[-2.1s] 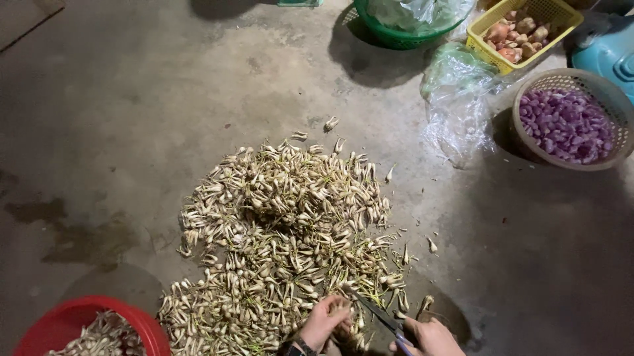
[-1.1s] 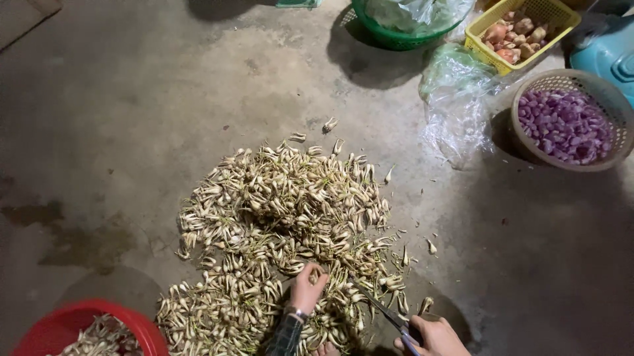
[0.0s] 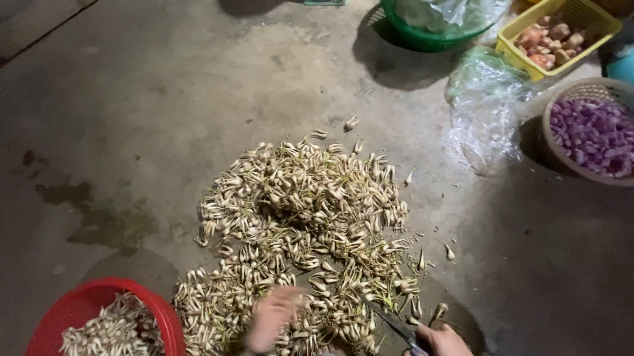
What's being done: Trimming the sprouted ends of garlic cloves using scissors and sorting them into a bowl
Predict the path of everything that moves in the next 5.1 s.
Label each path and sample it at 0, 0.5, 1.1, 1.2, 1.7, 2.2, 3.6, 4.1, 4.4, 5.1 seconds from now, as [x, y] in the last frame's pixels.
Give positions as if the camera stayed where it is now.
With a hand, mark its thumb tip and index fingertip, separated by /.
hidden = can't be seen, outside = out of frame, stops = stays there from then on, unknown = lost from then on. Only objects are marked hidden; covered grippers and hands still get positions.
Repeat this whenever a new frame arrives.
purple-handled scissors: [403, 332] [402, 324] [387, 330] [384, 330] [397, 326] [421, 316] [404, 318] [413, 315] [403, 320] [419, 309]
sprouted garlic clove: hidden hidden [328, 297] [335, 302] [356, 293] hidden hidden hidden hidden hidden
left hand: [296, 304]/[301, 299] [266, 273]/[266, 268] [330, 305]/[332, 294] [337, 315]/[337, 302] [365, 301]/[366, 300] [327, 261]/[337, 223] [366, 293]/[367, 286] [319, 246]/[324, 239] [343, 275]/[343, 271] [364, 253]/[365, 247]
right hand: [406, 354]/[414, 339] [407, 348]/[420, 343] [390, 355]/[408, 337] [387, 355]/[407, 340] [408, 344]/[407, 331] [414, 332]/[432, 341] [402, 337]/[424, 338] [410, 337]/[427, 337] [403, 342]/[418, 338] [414, 326]/[434, 335]

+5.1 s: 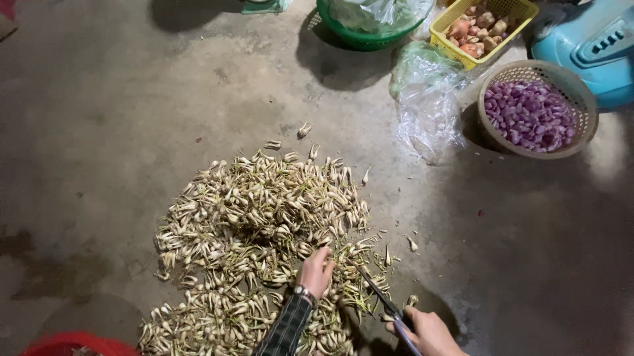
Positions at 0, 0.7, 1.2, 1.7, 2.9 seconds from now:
purple-handled scissors: [390, 308] [379, 327] [371, 326] [391, 299] [366, 333]
sprouted garlic clove: hidden [304, 280] [327, 301] hidden hidden
left hand: [332, 261]/[333, 254] [304, 287]/[303, 272] [325, 314]/[325, 299] unknown
right hand: [387, 326]/[408, 331] [384, 347]/[387, 330] [377, 346]/[390, 342] [396, 311]/[409, 311] [373, 349]/[383, 346]

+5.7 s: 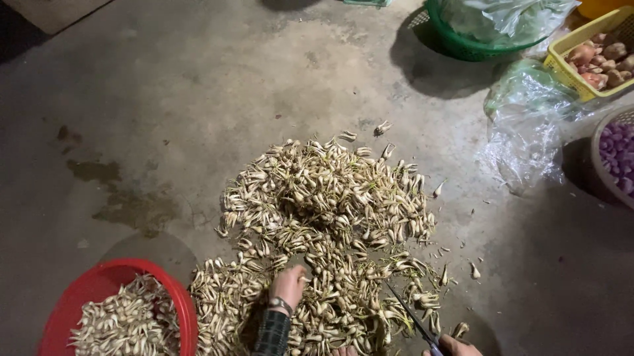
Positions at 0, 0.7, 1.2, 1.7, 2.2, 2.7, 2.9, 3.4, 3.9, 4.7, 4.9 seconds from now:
purple-handled scissors: [423, 331] [420, 333] [405, 337] [396, 335] [407, 330] [407, 332] [404, 335] [401, 340] [390, 341] [418, 328] [420, 329]
sprouted garlic clove: hidden [310, 267] [324, 284] [344, 303] hidden hidden hidden hidden hidden hidden hidden
sprouted garlic clove: hidden hidden hidden hidden hidden hidden [306, 282] [312, 292] [339, 308] hidden hidden
left hand: [301, 281]/[304, 271] [316, 270]/[310, 264] [330, 287]/[332, 283] [354, 314]/[355, 306] [283, 286]/[282, 281] [304, 282]/[302, 279] [304, 286]/[304, 284] [315, 292]/[315, 293] [347, 322]/[350, 317] [345, 307]/[353, 281] [304, 290]/[324, 267]
right hand: [426, 353]/[434, 348] [421, 355]/[431, 350] [414, 351]/[418, 348] outside/[411, 345] [411, 353]/[426, 350] [410, 354]/[423, 349] [409, 354]/[421, 345] outside/[418, 352] outside/[405, 346] [420, 350]/[433, 348] [422, 352]/[434, 353]

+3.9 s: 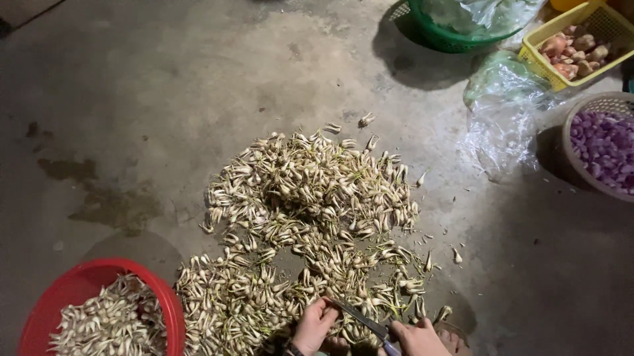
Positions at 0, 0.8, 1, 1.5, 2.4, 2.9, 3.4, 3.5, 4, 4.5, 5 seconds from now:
purple-handled scissors: [378, 330] [405, 317] [407, 318] [400, 335] [398, 326] [391, 328] [387, 326] [382, 325] [389, 325] [394, 324] [379, 326]
sprouted garlic clove: hidden hidden hidden hidden hidden hidden [321, 284] [335, 296] hidden hidden hidden
sprouted garlic clove: hidden hidden hidden hidden hidden hidden hidden hidden hidden [282, 259] [337, 295]
left hand: [336, 314]/[339, 309] [333, 299]/[341, 273] [292, 284]/[312, 261] [266, 263]/[269, 266] [305, 263]/[306, 274] [297, 277]/[298, 269] [323, 296]/[321, 282] [333, 307]/[334, 292] [310, 282]/[312, 278] [288, 266]/[283, 265] [336, 304]/[335, 293]
right hand: [381, 349]/[393, 335] [408, 338]/[420, 336] [410, 340]/[421, 340] [424, 348]/[425, 340] [400, 348]/[415, 338] [395, 349]/[406, 340] [388, 351]/[403, 332] [381, 350]/[398, 331] [387, 346]/[406, 339] [393, 345]/[409, 337] [381, 349]/[393, 335]

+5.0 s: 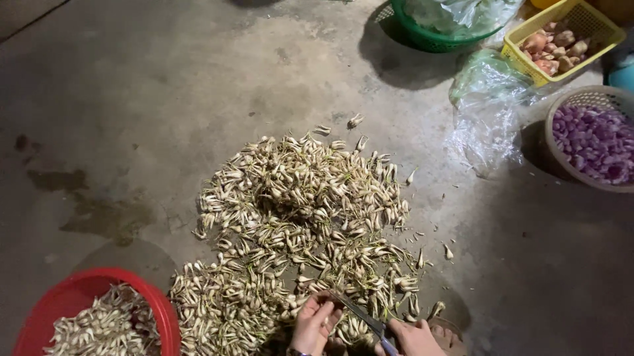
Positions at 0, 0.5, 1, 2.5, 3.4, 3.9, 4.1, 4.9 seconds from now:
purple-handled scissors: [375, 326] [382, 332] [392, 329] [408, 315] [421, 314] [419, 313] [417, 310] [419, 306]
sprouted garlic clove: [332, 297] [323, 319] hidden hidden hidden hidden hidden hidden
sprouted garlic clove: hidden hidden hidden hidden [349, 232] [364, 259] [369, 270] hidden
left hand: [331, 306]/[330, 295] [329, 321]/[329, 315] [275, 280]/[277, 276] [127, 316]/[113, 342] [351, 241]/[353, 239] [365, 267]/[369, 257] [379, 281]/[381, 283] [320, 232]/[319, 228]
right hand: [378, 349]/[390, 334] [387, 351]/[399, 346] [393, 350]/[404, 341] [407, 334]/[422, 330] [422, 335]/[434, 337] [418, 335]/[430, 334] [411, 329]/[433, 326] [416, 327]/[435, 330]

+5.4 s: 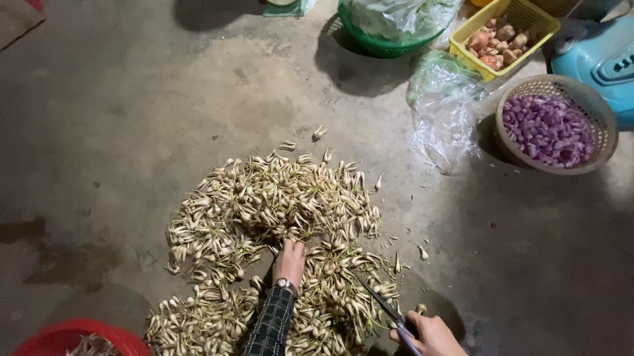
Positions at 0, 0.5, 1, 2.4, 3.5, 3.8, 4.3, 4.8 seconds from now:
purple-handled scissors: [393, 314] [382, 319] [380, 320] [392, 325] [377, 332] [389, 332] [409, 317] [407, 321]
sprouted garlic clove: [294, 242] [330, 290] [331, 292] hidden hidden hidden hidden hidden
sprouted garlic clove: hidden hidden hidden hidden [328, 302] [332, 315] hidden hidden
left hand: [302, 253]/[301, 251] [337, 301]/[339, 296] [340, 300]/[342, 296] [293, 264]/[288, 256] [332, 312]/[333, 297] [335, 316]/[332, 319] [298, 276]/[300, 267] [343, 298]/[345, 292]
right hand: [391, 335]/[410, 336] [383, 341]/[399, 334] [381, 343]/[400, 332] [394, 343]/[406, 340] outside/[396, 344] [395, 346]/[393, 338] [405, 332]/[419, 337] [405, 337]/[417, 341]

